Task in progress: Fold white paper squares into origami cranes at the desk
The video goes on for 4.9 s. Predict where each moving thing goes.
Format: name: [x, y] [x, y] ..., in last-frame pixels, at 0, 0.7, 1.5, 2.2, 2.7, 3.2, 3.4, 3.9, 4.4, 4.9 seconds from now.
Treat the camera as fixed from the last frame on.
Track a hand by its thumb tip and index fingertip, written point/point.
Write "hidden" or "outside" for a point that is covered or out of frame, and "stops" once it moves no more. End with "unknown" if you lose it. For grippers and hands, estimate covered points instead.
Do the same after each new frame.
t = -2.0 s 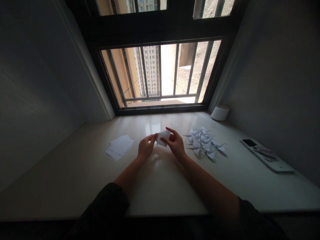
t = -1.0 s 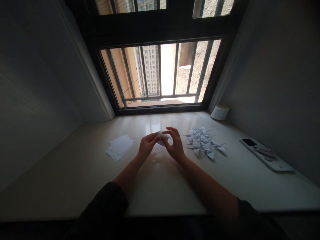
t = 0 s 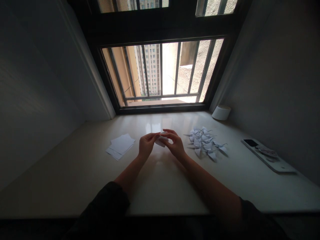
left hand: [159, 135]/[160, 133] [161, 136]/[161, 134] [162, 137]/[162, 136] [162, 137]/[164, 138] [163, 138]/[164, 140] stops
right hand: [162, 139]/[161, 135] [166, 135]/[166, 130] [166, 135]/[165, 131] [167, 135]/[166, 130] [166, 135]/[165, 131] [166, 135]/[164, 136] [166, 135]/[165, 136] [165, 136]/[164, 132] stops

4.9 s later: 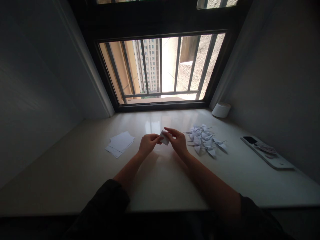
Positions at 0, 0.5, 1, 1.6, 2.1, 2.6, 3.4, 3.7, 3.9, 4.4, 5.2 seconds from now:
left hand: [163, 137]/[163, 139] [160, 134]/[160, 133] [161, 134]/[160, 134] [160, 134]/[160, 135] [158, 135]/[159, 137] [158, 134]/[158, 137] [163, 137]/[163, 139] [160, 134]/[160, 137] [160, 134]/[160, 138] stops
right hand: [165, 133]/[165, 129] [164, 134]/[163, 131] [164, 134]/[162, 131] [164, 134]/[162, 131] [163, 136]/[160, 133] [163, 136]/[160, 134] [165, 133]/[164, 131] [162, 136]/[162, 137] [162, 136]/[163, 139] [163, 137]/[163, 140] [166, 133]/[166, 140]

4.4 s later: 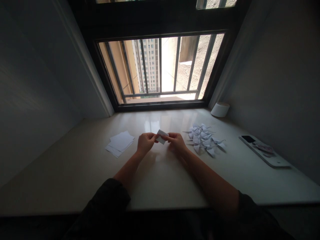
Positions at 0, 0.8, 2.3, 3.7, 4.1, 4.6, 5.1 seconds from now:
partly folded white origami paper: [161, 137] [162, 135] [159, 132] [158, 135] [161, 130] [158, 134] [160, 131]
left hand: [159, 135]/[159, 138] [162, 135]/[161, 139] [158, 134]/[158, 136] [150, 128]/[153, 132] [159, 132]/[160, 134] [155, 132]/[154, 128] [160, 135]/[160, 130]
right hand: [162, 136]/[163, 139] [165, 132]/[166, 139] [162, 135]/[162, 138] [162, 135]/[162, 140] [164, 132]/[163, 136] [159, 140]/[159, 131] [162, 136]/[163, 129]

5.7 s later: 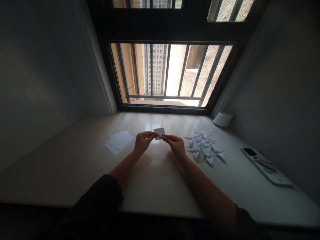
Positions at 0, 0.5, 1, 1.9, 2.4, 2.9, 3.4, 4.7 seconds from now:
left hand: [158, 135]/[158, 133] [159, 135]/[158, 134] [158, 135]/[157, 133] [159, 135]/[156, 134] [159, 136]/[152, 134] [159, 136]/[153, 134] [158, 134]/[151, 134] [157, 134]/[156, 130]

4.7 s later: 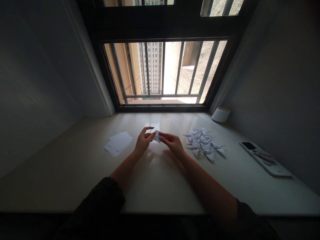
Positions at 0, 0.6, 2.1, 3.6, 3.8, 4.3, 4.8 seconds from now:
partly folded white origami paper: [157, 137] [158, 134] [161, 132] stops
right hand: [160, 140]/[159, 134] [161, 139]/[160, 133] [164, 134]/[164, 134] stops

